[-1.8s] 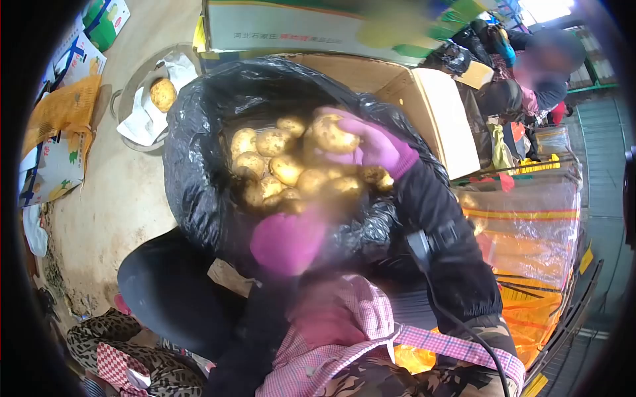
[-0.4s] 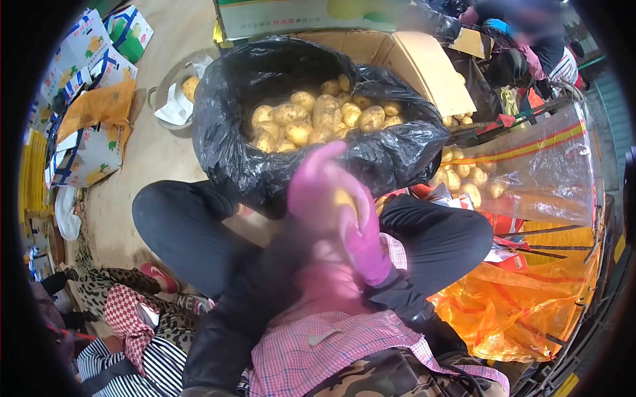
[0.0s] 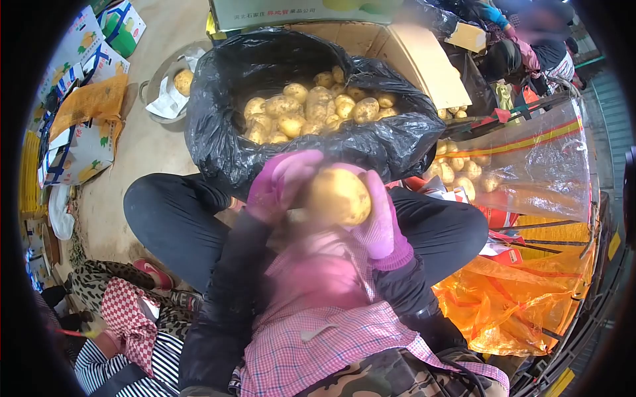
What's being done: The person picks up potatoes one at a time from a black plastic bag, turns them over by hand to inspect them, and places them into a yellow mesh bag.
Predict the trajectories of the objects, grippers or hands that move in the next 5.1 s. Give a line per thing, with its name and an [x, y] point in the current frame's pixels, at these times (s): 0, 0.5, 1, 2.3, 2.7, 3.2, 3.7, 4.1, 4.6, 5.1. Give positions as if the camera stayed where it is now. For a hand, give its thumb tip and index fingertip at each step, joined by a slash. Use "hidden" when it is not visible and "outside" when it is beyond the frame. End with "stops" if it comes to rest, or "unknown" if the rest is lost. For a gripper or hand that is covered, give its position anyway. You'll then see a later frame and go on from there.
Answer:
oblong yellow potato: [339, 197] [337, 181] [325, 183] [350, 200] [351, 198] [356, 202] [357, 198] [344, 195] [362, 191] [371, 180]
left hand: [306, 171]/[314, 155] [334, 205]/[317, 157] [323, 216]/[312, 155] [342, 178]/[332, 149] [314, 172]/[319, 155] [332, 205]/[337, 183] [321, 181]/[334, 175] [313, 161]/[321, 154] [325, 153]/[323, 140] [322, 156]/[328, 135]
right hand: [363, 186]/[335, 171] [346, 170]/[355, 154] [378, 171]/[341, 166] [333, 225]/[369, 156] [359, 233]/[378, 158] [371, 237]/[377, 158] [379, 200]/[370, 162] [389, 204]/[364, 169] [369, 208]/[372, 160] [405, 172]/[358, 157]

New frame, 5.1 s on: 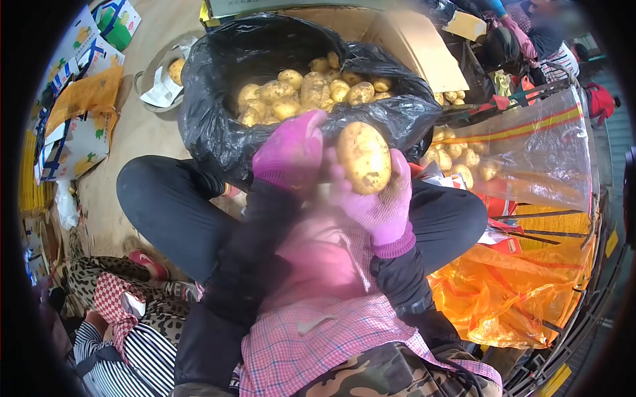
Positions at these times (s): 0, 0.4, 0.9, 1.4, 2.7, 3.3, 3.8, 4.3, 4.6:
oblong yellow potato: [364, 158] [346, 176] [393, 173] [453, 190] hidden hidden hidden hidden hidden
oval yellow potato: hidden hidden hidden hidden hidden hidden [278, 54] [341, 161] [349, 181]
left hand: [313, 134]/[319, 114] [324, 144]/[325, 121] [317, 128]/[318, 105] [292, 131]/[294, 117] [294, 151]/[291, 147] [295, 166]/[299, 155] [307, 148]/[300, 144] [336, 147]/[332, 130] [314, 166]/[308, 137]
right hand: [399, 149]/[349, 134] [356, 194]/[360, 137] [429, 159]/[383, 145] [478, 181]/[438, 159] [288, 78]/[287, 70] [273, 77]/[290, 72] [294, 30]/[272, 44] [341, 181]/[356, 136] [382, 192]/[369, 157]

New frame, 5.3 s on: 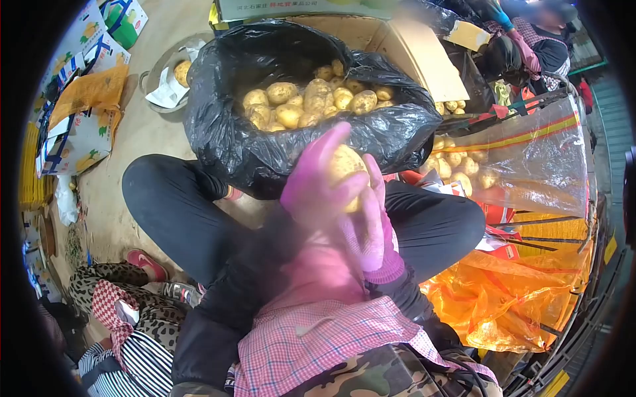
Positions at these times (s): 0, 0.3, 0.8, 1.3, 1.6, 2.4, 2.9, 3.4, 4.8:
oval yellow potato: [346, 177] [345, 175] [325, 173] [327, 196] [325, 189] [322, 170] [345, 181] [369, 184] [348, 174]
left hand: [344, 165]/[338, 128] [336, 177]/[327, 137] [317, 163]/[333, 150] [311, 160]/[338, 160] [323, 167]/[339, 150] [336, 178]/[319, 138] [345, 165]/[342, 137] [342, 169]/[337, 127] [323, 156]/[327, 138]
right hand: [353, 210]/[362, 161] [383, 182]/[336, 163] [356, 179]/[365, 151] [330, 136]/[331, 120] [312, 149]/[318, 128] [353, 185]/[365, 146] [355, 215]/[366, 160] [372, 218]/[371, 172] [387, 182]/[370, 148]

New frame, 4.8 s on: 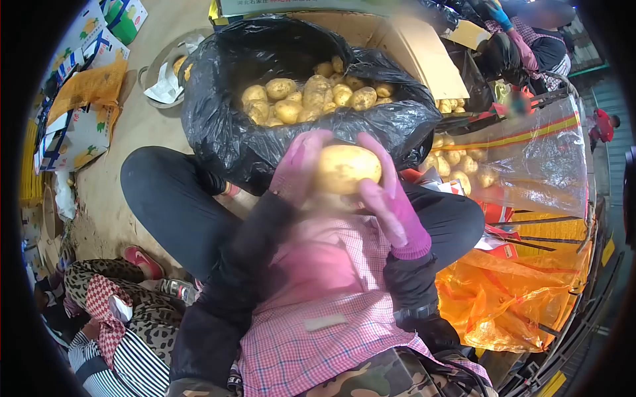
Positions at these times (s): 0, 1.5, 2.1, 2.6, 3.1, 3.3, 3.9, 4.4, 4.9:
large round yellow potato: [279, 88] hidden [271, 85] [291, 83] [340, 179] [354, 182] [333, 199] [339, 193] [344, 184]
left hand: [321, 150]/[326, 133] [209, 113]/[231, 108] [204, 111]/[228, 107] [233, 111]/[237, 96] [316, 154]/[322, 143] [309, 154]/[318, 147] [321, 157]/[332, 152] [338, 179]/[343, 152] [313, 151]/[326, 139]
right hand: [386, 177]/[369, 143] outside [265, 92]/[274, 75] [309, 56]/[286, 65] [379, 158]/[349, 145] [398, 165]/[363, 144] [362, 185]/[328, 176] [380, 177]/[342, 172] [396, 184]/[367, 166]

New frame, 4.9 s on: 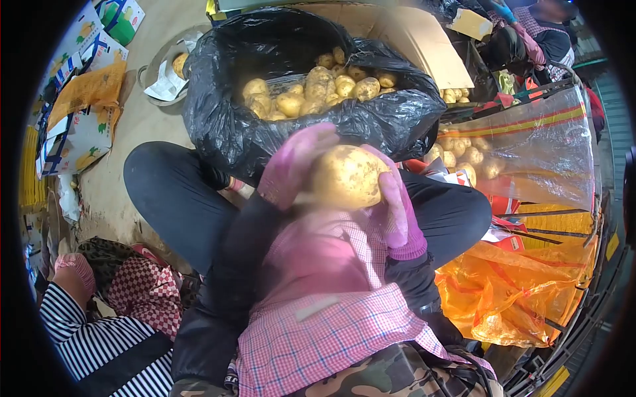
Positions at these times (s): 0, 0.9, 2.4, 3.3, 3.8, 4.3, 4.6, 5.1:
large round yellow potato: [349, 177] [328, 169] [366, 186] [460, 295] [415, 200] [390, 196] [392, 203] [435, 312]
left hand: [317, 144]/[330, 131] [324, 162]/[319, 133] [312, 149]/[316, 132] [407, 223]/[436, 188] [390, 226]/[407, 191] [379, 200]/[392, 156] [373, 171]/[383, 153] [312, 131]/[311, 103]
right hand: [402, 177]/[373, 157] [374, 155]/[373, 137] [392, 192]/[356, 170] [429, 294]/[459, 259] [424, 209]/[408, 170] [425, 182]/[388, 164] [409, 213]/[383, 175] [442, 318]/[434, 287]

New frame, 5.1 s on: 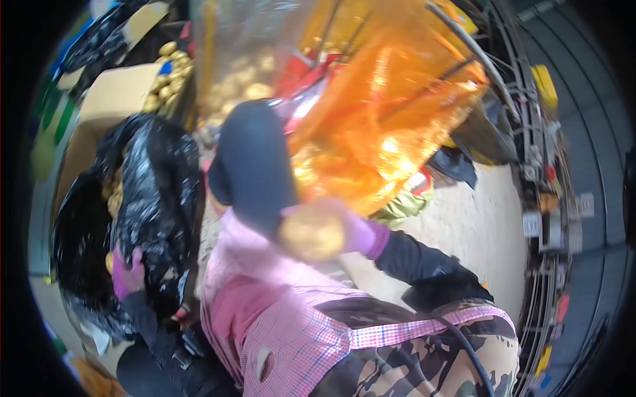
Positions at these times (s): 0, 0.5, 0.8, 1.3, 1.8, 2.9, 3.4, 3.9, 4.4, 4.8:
green bag with red rim: [405, 200] [388, 212] [387, 210] [393, 220] [390, 207] [409, 198] [408, 207] hidden hidden hidden
left hand: [135, 252]/[117, 242] [133, 251]/[117, 243] [132, 250]/[119, 243] [128, 251]/[114, 247] [128, 251]/[113, 247] [131, 250]/[115, 246] [133, 252]/[117, 243] [162, 266]/[156, 251] [93, 289]/[85, 277] [93, 288]/[87, 279]
right hand: [319, 232]/[287, 218] [408, 177]/[417, 170] [409, 185]/[414, 182] [414, 236]/[414, 238] [418, 170]/[428, 166] [419, 179]/[412, 175] [428, 169]/[426, 170] [164, 288]/[149, 285] [101, 203]/[92, 198] [128, 187]/[121, 186]

